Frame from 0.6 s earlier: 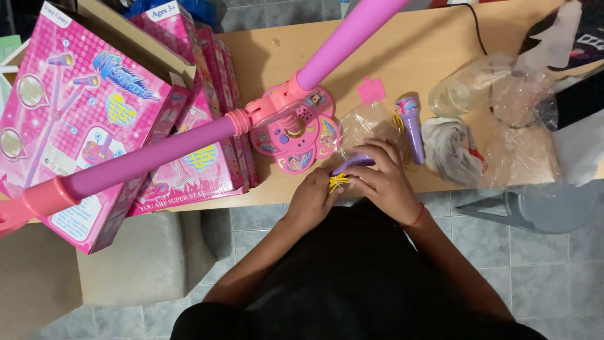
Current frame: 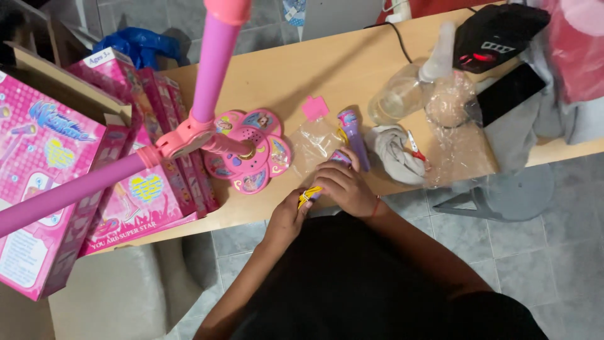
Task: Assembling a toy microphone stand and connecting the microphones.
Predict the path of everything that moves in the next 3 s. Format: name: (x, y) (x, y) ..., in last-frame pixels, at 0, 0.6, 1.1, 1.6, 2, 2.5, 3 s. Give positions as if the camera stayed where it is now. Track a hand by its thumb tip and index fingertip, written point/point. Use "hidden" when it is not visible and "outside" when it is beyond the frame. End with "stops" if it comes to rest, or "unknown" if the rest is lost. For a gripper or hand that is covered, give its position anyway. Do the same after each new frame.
purple toy microphone with yellow cord: (325, 179) (362, 186) (364, 185) (369, 202) (359, 215) (336, 220) (281, 209)
left hand: (312, 203)/(309, 188) (342, 196)/(348, 192) (356, 207)/(347, 198) (367, 224)/(359, 212) (344, 225)/(352, 220) (328, 223)/(338, 225) (278, 220)/(286, 210)
right hand: (316, 190)/(313, 181) (356, 189)/(354, 181) (360, 202)/(351, 192) (367, 217)/(359, 215) (358, 219)/(351, 218) (334, 220)/(324, 219) (285, 225)/(268, 217)

